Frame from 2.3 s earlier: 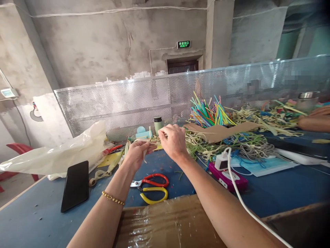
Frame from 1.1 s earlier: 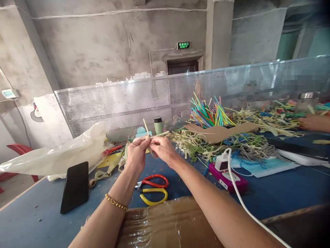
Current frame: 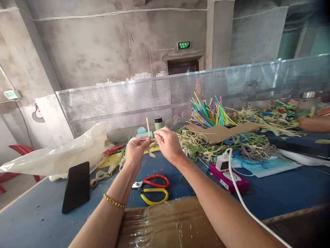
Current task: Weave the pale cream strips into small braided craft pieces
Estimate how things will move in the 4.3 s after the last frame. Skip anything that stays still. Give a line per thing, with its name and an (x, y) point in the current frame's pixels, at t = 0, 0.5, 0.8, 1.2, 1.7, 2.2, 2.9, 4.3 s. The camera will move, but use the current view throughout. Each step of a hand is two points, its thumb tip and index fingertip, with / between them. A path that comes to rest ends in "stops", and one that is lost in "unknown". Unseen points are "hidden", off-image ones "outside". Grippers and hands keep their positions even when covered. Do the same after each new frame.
pale cream braided strip piece: (151, 140) (152, 141) (151, 141) (151, 139) (152, 140) (153, 142) (154, 144) (155, 146)
left hand: (153, 139)/(151, 138) (158, 144)/(156, 142) (158, 144)/(156, 142) (157, 142)/(156, 140) (157, 143)/(155, 140) (159, 142)/(158, 141) (161, 147)/(160, 148) (158, 145)/(160, 148)
right hand: (155, 135)/(152, 137) (154, 141)/(154, 143) (154, 140)/(153, 143) (156, 140)/(153, 143) (154, 140)/(157, 138) (155, 136)/(154, 139) (155, 140)/(155, 144) (154, 141)/(155, 144)

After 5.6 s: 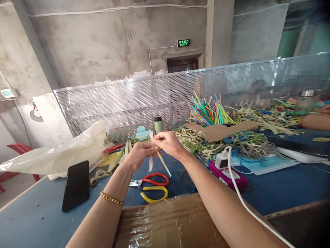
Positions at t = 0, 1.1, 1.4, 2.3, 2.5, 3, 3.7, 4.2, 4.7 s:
pale cream braided strip piece: (155, 146) (155, 142) (154, 142) (155, 141) (154, 141) (155, 140) (151, 141) stops
left hand: (161, 147)/(160, 153) (158, 142)/(157, 146) (157, 141)/(158, 146) (159, 139)/(158, 147) (159, 139)/(159, 146) (159, 140)/(157, 144) (155, 141)/(153, 144) (154, 140)/(150, 144) (153, 143)/(153, 146)
right hand: (152, 140)/(153, 143) (155, 136)/(158, 141) (155, 135)/(158, 140) (156, 134)/(159, 140) (155, 134)/(159, 139) (155, 133)/(159, 139) (153, 143)/(156, 147) stops

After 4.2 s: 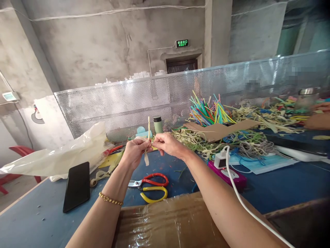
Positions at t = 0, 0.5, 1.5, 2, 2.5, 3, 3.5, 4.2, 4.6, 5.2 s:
left hand: (153, 141)/(150, 145) (153, 143)/(153, 146) (157, 147)/(156, 147) (158, 147)/(156, 149) (158, 145)/(157, 148) (153, 142)/(153, 141) (150, 138)/(150, 141) (151, 138)/(151, 139) unknown
right hand: (152, 145)/(156, 148) (151, 145)/(155, 150) (154, 142)/(158, 146) (154, 140)/(155, 144) (153, 140)/(155, 144) (158, 129)/(160, 135) (146, 142)/(148, 146) (148, 142)/(150, 145) (148, 144)/(149, 148) (146, 146)/(146, 149)

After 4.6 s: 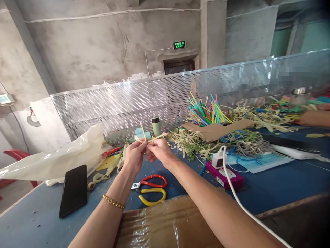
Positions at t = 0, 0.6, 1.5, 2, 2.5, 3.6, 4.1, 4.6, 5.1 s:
right hand: (146, 146)/(146, 149) (144, 147)/(144, 150) (145, 147)/(146, 151) (141, 148)/(143, 153) (151, 142)/(148, 143) (150, 144)/(150, 147) (150, 143)/(149, 144) (149, 140)/(150, 142) (149, 136)/(152, 140)

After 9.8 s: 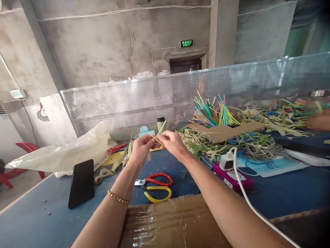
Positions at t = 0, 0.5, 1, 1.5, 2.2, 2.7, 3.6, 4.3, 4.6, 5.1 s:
pale cream braided strip piece: (156, 138) (155, 139) (154, 138) (155, 138) (159, 141) (158, 143) (155, 146) (153, 141) stops
left hand: (159, 139)/(158, 139) (158, 139)/(157, 144) (157, 138)/(155, 143) (157, 137)/(157, 141) (160, 142)/(160, 145) (160, 143)/(160, 144) (159, 145)/(159, 151) (158, 144)/(159, 143) stops
right hand: (157, 135)/(160, 142) (157, 139)/(158, 143) (157, 139)/(158, 143) (156, 140)/(158, 144) (156, 135)/(159, 138) (163, 129)/(164, 133) (154, 138)/(155, 141) (154, 139)/(152, 141) stops

